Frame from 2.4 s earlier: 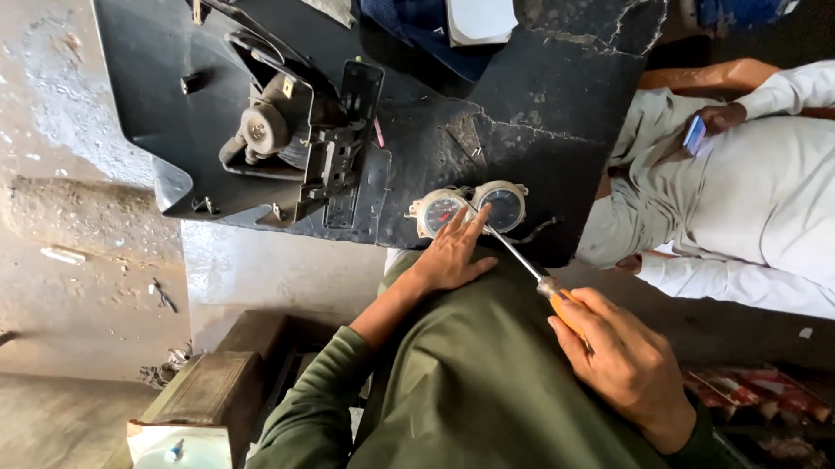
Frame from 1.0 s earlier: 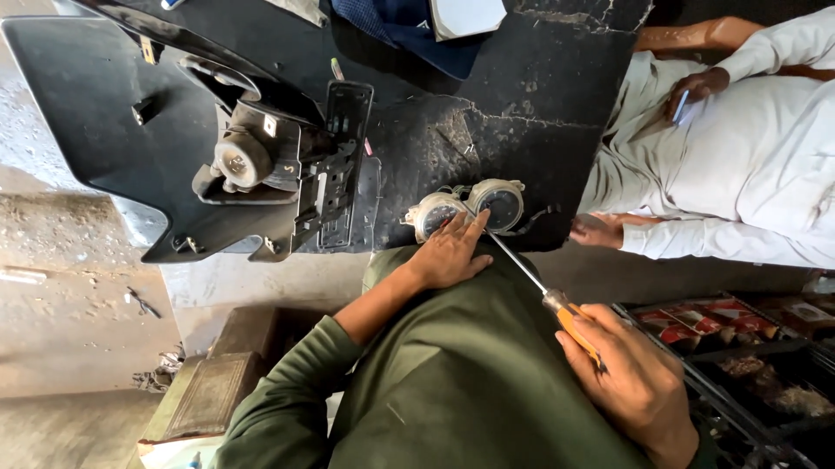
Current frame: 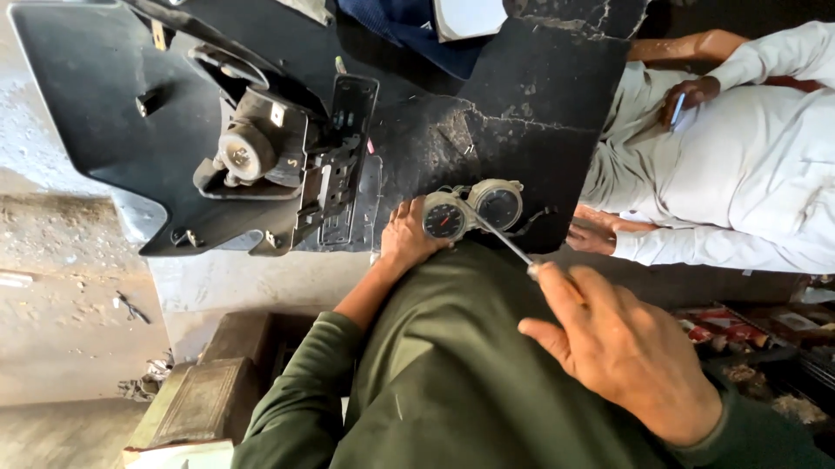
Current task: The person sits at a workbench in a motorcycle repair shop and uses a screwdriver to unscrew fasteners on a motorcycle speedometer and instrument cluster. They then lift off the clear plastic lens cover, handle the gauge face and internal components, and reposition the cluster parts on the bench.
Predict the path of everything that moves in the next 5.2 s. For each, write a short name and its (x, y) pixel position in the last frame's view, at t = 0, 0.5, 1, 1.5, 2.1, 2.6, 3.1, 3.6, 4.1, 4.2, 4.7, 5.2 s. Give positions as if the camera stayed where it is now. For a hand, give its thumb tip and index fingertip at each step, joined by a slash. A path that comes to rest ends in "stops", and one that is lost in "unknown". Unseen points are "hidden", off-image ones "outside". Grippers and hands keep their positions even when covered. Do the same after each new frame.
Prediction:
orange-handled screwdriver: (524, 258) (526, 266) (532, 266) (531, 265) (531, 266) (541, 267) (533, 263) (536, 275) (536, 269) (542, 273) (571, 285) (709, 258)
left hand: (448, 245)/(418, 193) (451, 244)/(418, 192) (451, 245)/(419, 192) (451, 244)/(420, 192) (452, 244)/(420, 192) (450, 244)/(418, 189) (450, 246)/(416, 189) (450, 246)/(417, 189) (448, 242)/(417, 185) (447, 243)/(416, 185) (449, 225)/(427, 177) (449, 174)/(439, 174)
right hand: (537, 325)/(543, 277) (542, 328)/(566, 283) (542, 330)/(551, 283) (550, 312)/(577, 274) (556, 325)/(580, 281) (580, 316)/(589, 259) (577, 325)/(559, 272) (585, 328)/(561, 278) (561, 326)/(554, 298) (560, 334)/(549, 304) (600, 342)/(594, 319) (729, 308)/(754, 292)

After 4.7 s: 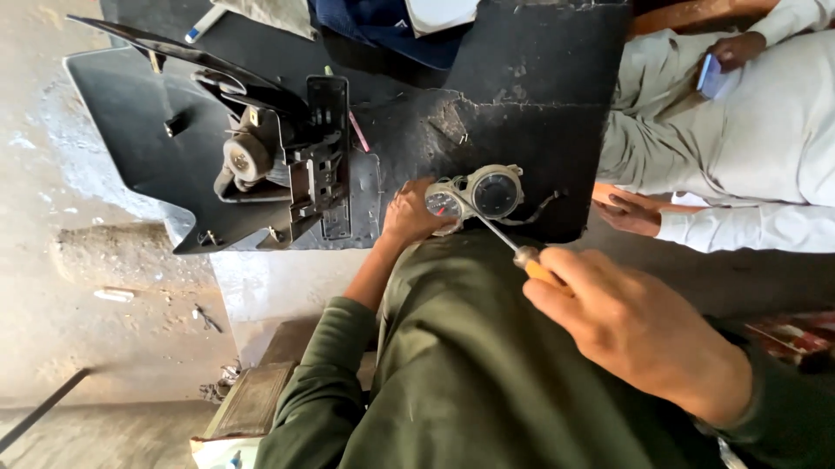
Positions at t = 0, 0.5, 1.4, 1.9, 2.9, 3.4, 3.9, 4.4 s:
orange-handled screwdriver: (515, 248) (685, 217) (676, 226) (687, 233) (600, 343) (567, 352) (560, 350) (549, 356)
left hand: (454, 220)/(431, 176) (450, 171)/(442, 172) (442, 183)/(433, 180) (433, 141)/(430, 128) (485, 253)/(489, 237) (489, 259)/(487, 242) (485, 256)/(488, 238) (476, 249)/(484, 243)
right hand: (549, 304)/(539, 281) (719, 271)/(742, 250) (706, 268)/(717, 245) (714, 278)/(728, 253) (627, 392)/(644, 371) (591, 413)/(598, 392) (586, 411)/(595, 394) (566, 400)/(575, 382)

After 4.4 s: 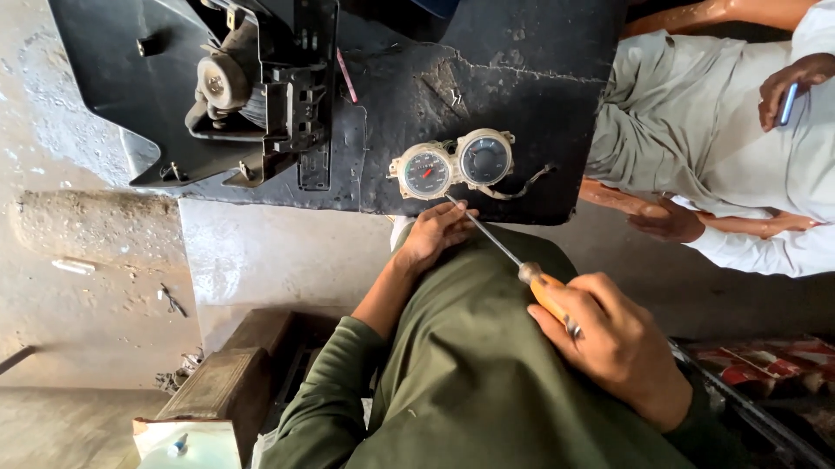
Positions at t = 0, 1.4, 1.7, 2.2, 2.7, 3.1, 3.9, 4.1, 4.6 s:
orange-handled screwdriver: (518, 263) (502, 233) (501, 237) (506, 233) (511, 223) (484, 255) (328, 213) (290, 203) (290, 203)
twin-dial instrument cluster: (455, 164) (463, 157) (467, 157) (471, 154) (472, 153) (475, 151) (489, 142) stops
clear plastic twin lens cover: (455, 165) (462, 158) (466, 159) (471, 156) (472, 153) (475, 151) (488, 143) stops
left hand: (460, 205)/(469, 207) (423, 199)/(413, 134) (430, 201)/(414, 138) (432, 196)/(415, 134) (432, 196)/(414, 133) (431, 196)/(416, 131) (404, 238)/(414, 216) (359, 283)/(356, 267) (380, 318)/(368, 323)
right hand: (534, 315)/(544, 286) (515, 293)/(528, 238) (514, 313)/(509, 263) (537, 302)/(505, 263) (518, 293)/(533, 236) (535, 307)/(499, 257) (416, 225)/(407, 168) (451, 219)/(450, 181) (398, 255)/(397, 246)

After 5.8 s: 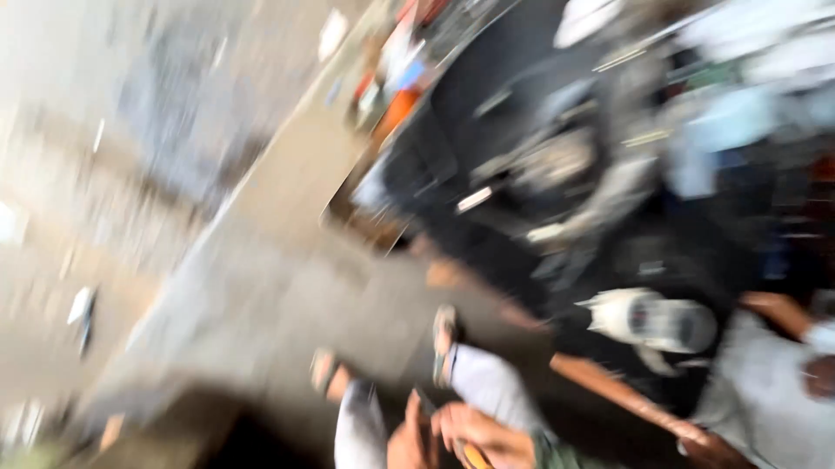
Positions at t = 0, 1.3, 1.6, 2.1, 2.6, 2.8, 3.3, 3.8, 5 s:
orange-handled screwdriver: (459, 440) outside outside outside outside outside outside outside outside
left hand: (437, 427)/(412, 392) outside outside outside outside outside outside outside outside
right hand: (447, 419)/(438, 415) outside outside outside outside outside outside outside unknown

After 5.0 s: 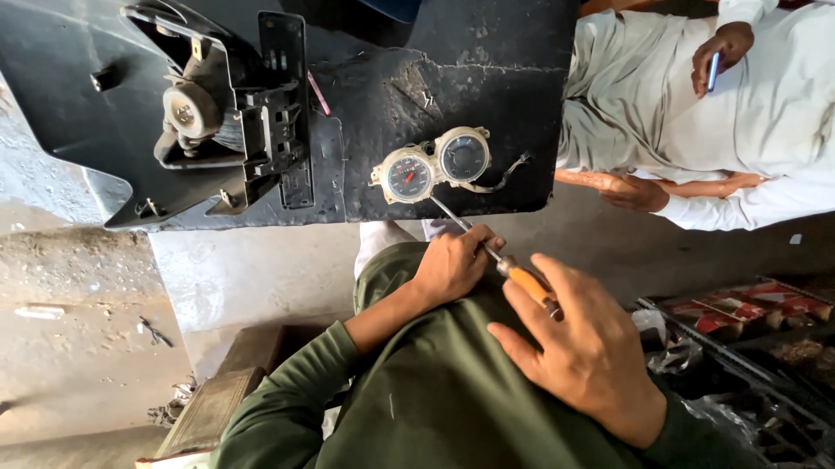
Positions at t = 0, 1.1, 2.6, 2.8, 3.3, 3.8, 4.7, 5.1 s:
orange-handled screwdriver: (497, 257) (507, 277) (447, 206) (399, 172) (375, 73) (391, 85) (378, 86) (378, 86)
twin-dial instrument cluster: (434, 165) (434, 165) (434, 165) (434, 165) (434, 165) (450, 146) (444, 160) (447, 159)
clear plastic twin lens cover: (436, 167) (436, 167) (436, 167) (436, 167) (436, 167) (451, 147) (442, 162) (445, 162)
left hand: (497, 242)/(489, 245) (521, 271)/(506, 261) (455, 189)/(447, 191) (401, 157)/(391, 166) (371, 101)/(367, 102) (373, 124)/(381, 105) (380, 182)/(381, 174) (389, 185)/(383, 175)
right hand: (501, 320)/(507, 287) (450, 192)/(458, 180) (467, 75)/(456, 75) (457, 72)/(446, 71) (498, 121)/(497, 94) (491, 162)/(495, 99) (506, 141)/(501, 121) (483, 174)/(491, 119)

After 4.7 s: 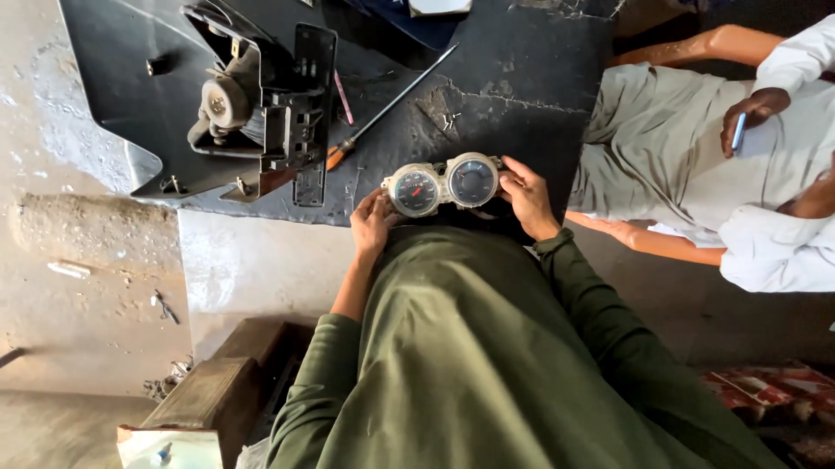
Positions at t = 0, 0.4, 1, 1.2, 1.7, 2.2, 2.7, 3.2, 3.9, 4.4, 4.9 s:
clear plastic twin lens cover: (444, 186) (446, 186) (448, 190) (448, 190) (448, 197) (447, 205) (453, 206) (448, 206) (438, 200) (434, 194) (431, 194)
left hand: (380, 196)/(384, 188) (387, 200)/(385, 190) (394, 206)/(383, 194) (392, 205)/(384, 194) (392, 211)/(383, 198) (394, 220)/(383, 203) (399, 224)/(384, 205) (394, 224)/(385, 208) (385, 215)/(386, 213) (377, 200)/(380, 201) (374, 192)/(384, 193)
right hand: (504, 177)/(504, 156) (476, 204)/(493, 154) (473, 213)/(494, 155) (472, 214)/(493, 155) (474, 221)/(497, 164) (476, 217)/(499, 173) (481, 217)/(518, 168) (482, 215)/(523, 165) (477, 191)/(513, 148) (509, 152)/(498, 156) (519, 151)/(508, 162)

